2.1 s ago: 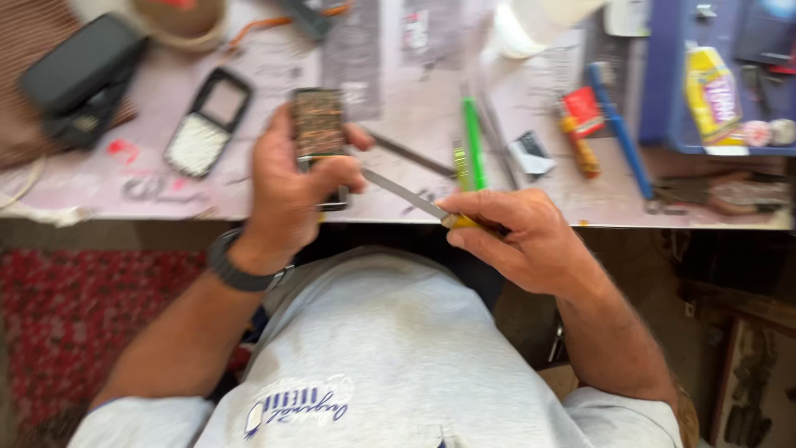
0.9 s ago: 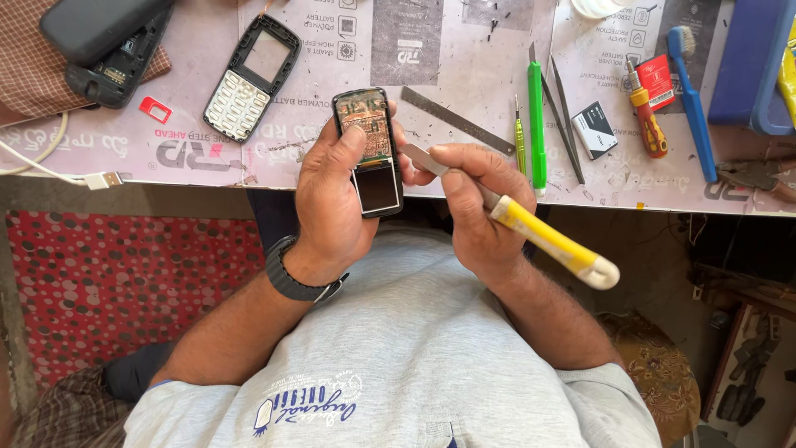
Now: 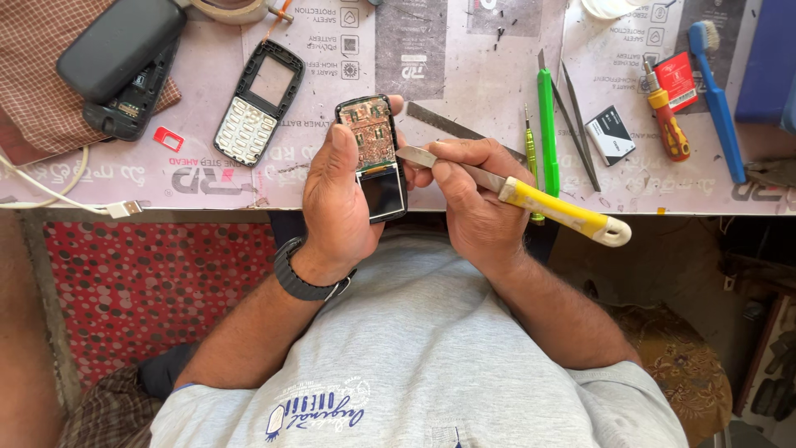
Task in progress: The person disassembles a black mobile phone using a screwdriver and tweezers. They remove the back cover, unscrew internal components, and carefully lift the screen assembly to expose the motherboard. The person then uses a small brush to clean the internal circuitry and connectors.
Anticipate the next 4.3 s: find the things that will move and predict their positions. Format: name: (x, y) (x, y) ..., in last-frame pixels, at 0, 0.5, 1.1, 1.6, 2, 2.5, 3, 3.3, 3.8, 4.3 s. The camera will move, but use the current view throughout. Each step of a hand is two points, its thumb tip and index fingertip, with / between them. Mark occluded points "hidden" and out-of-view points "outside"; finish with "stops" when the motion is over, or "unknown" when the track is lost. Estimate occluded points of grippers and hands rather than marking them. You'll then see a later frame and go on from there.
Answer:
opened black phone with exposed circuit board: (372, 159) (373, 159) (379, 158) (378, 154) (379, 154) (379, 151) (383, 155) (382, 151) (385, 154) (395, 162)
yellow-handled knife: (512, 192) (511, 198) (499, 222) (510, 196) (513, 184) (519, 165) (508, 221) (495, 229) (554, 186) (552, 182)
left hand: (335, 129)/(390, 106) (331, 126)/(396, 100) (377, 141)/(391, 93) (331, 109)/(399, 93) (332, 108)/(403, 93) (332, 98)/(410, 91) (348, 104)/(418, 103) (346, 104)/(414, 98) (350, 109)/(419, 105) (360, 120)/(419, 132)
right hand: (442, 165)/(436, 152) (442, 167)/(440, 155) (434, 168)/(437, 157) (440, 153)/(443, 145) (442, 155)/(442, 147) (445, 149)/(442, 140) (443, 167)/(447, 156) (437, 166)/(444, 157) (477, 136)/(487, 128) (470, 132)/(477, 123)

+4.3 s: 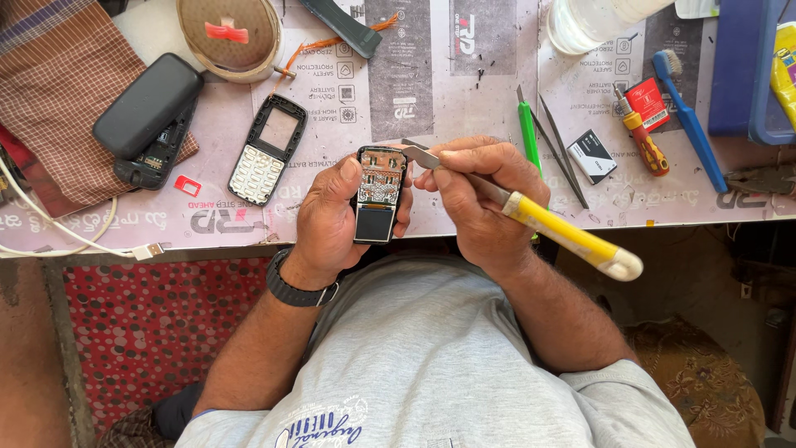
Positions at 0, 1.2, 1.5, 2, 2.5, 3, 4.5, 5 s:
opened black phone with exposed circuit board: (379, 195) (372, 202) (344, 156) (334, 176) (335, 177) (323, 178) stops
yellow-handled knife: (521, 207) (486, 112) (473, 151) (489, 207) (486, 194) (482, 238) (489, 221) (480, 189)
left hand: (344, 161)/(401, 167) (344, 131)/(394, 178) (337, 172)/(349, 130) (285, 148)/(358, 148) (288, 158)/(360, 162) (263, 162)/(347, 166) (247, 164)/(345, 173) (246, 163)/(345, 174)
right hand: (444, 165)/(449, 158) (428, 160)/(433, 151) (427, 156)/(428, 163) (404, 193)/(418, 181) (407, 183)/(413, 173) (405, 199)/(414, 195) (410, 200)/(419, 197) (411, 192)/(421, 189)

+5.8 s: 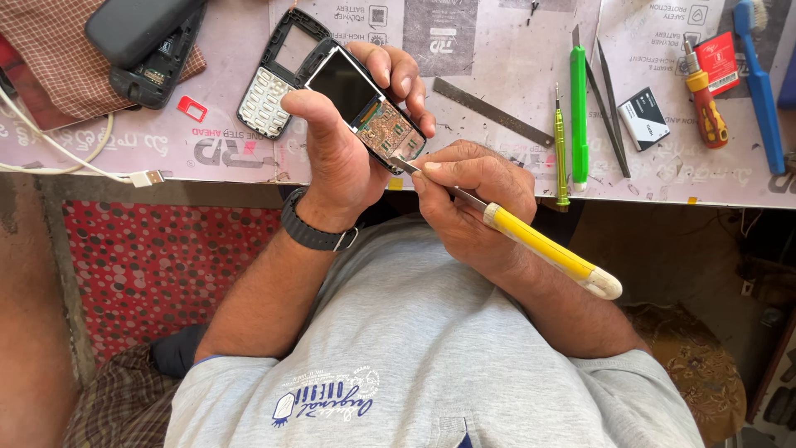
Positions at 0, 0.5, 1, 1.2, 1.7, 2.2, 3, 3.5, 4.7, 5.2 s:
opened black phone with exposed circuit board: (363, 107) (361, 104) (353, 101) (350, 101) (347, 97) (367, 90) (427, 55) (366, 88) (364, 97) (361, 99)
yellow-handled knife: (501, 220) (465, 250) (419, 254) (412, 253) (462, 242) (423, 163) (535, 77) (439, 181) (545, 200) (543, 178)
left hand: (284, 115)/(382, 92) (294, 119)/(379, 90) (304, 117)/(370, 77) (301, 115)/(365, 76) (277, 94)/(363, 78) (299, 68)/(392, 71) (398, 78)/(425, 54) (326, 58)/(402, 55) (296, 65)/(398, 87) (285, 65)/(396, 98)
right hand: (415, 168)/(436, 169) (399, 181)/(413, 177) (387, 203)/(390, 188) (381, 201)/(384, 191) (393, 187)/(400, 180) (405, 154)/(409, 107) (504, 74)/(448, 88) (418, 161)/(423, 123) (449, 147)/(457, 139) (439, 150)/(446, 140)

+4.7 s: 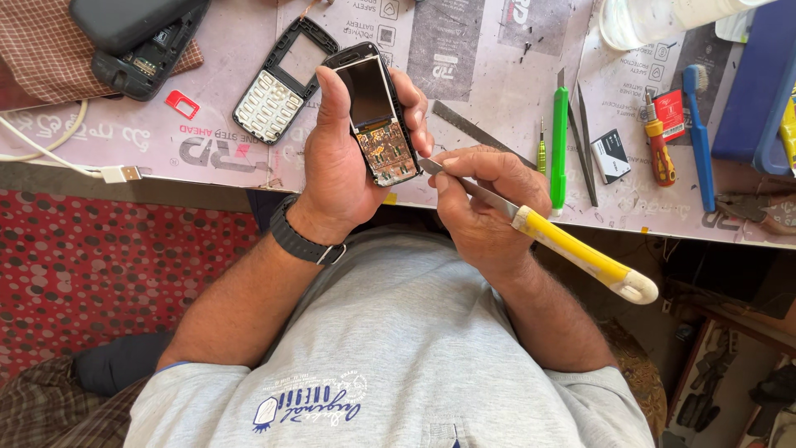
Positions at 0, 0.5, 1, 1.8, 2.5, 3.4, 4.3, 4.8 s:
opened black phone with exposed circuit board: (373, 115) (370, 116) (369, 121) (375, 124) (370, 114) (362, 105) stops
yellow-handled knife: (532, 223) (529, 203) (517, 177) (503, 246) (425, 269) (418, 255) (418, 242) (473, 231)
left hand: (312, 76)/(404, 108) (299, 74)/(402, 118) (299, 76)/(396, 131) (307, 100)/(403, 124) (311, 110)/(391, 106) (319, 107)/(386, 91) (320, 89)/(379, 80) (305, 79)/(377, 80)
right hand: (444, 169)/(455, 161) (433, 171)/(442, 162) (441, 165)/(451, 160) (417, 192)/(431, 192) (383, 201)/(393, 195) (383, 193)/(388, 180) (389, 184)/(399, 187) (399, 175)/(407, 172)

